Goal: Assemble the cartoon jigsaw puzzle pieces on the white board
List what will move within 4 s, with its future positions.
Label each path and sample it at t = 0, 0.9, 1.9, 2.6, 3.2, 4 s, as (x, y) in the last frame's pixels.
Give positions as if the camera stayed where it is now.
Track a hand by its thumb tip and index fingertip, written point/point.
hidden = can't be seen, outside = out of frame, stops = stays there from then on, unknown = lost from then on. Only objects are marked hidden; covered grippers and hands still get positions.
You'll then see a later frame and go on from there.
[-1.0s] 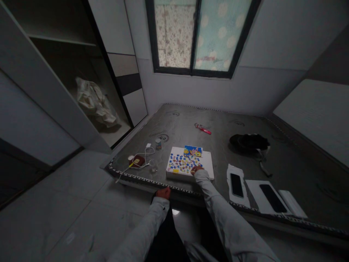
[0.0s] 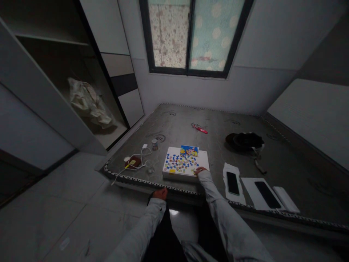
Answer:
right hand: (193, 167)/(196, 166) (194, 171)/(197, 169) (193, 174)/(194, 171) (193, 177)/(194, 172) (192, 173)/(193, 169) unknown

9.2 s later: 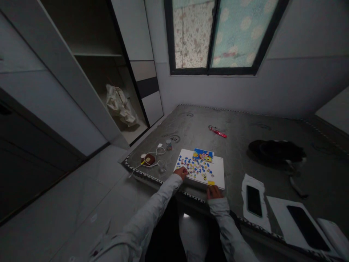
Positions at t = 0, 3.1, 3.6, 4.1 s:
small jigsaw puzzle piece: (187, 171) (198, 176) (198, 177) (200, 179)
left hand: (189, 174)/(187, 172) (199, 177)/(196, 176) (200, 176)/(197, 174) (203, 184)/(201, 180)

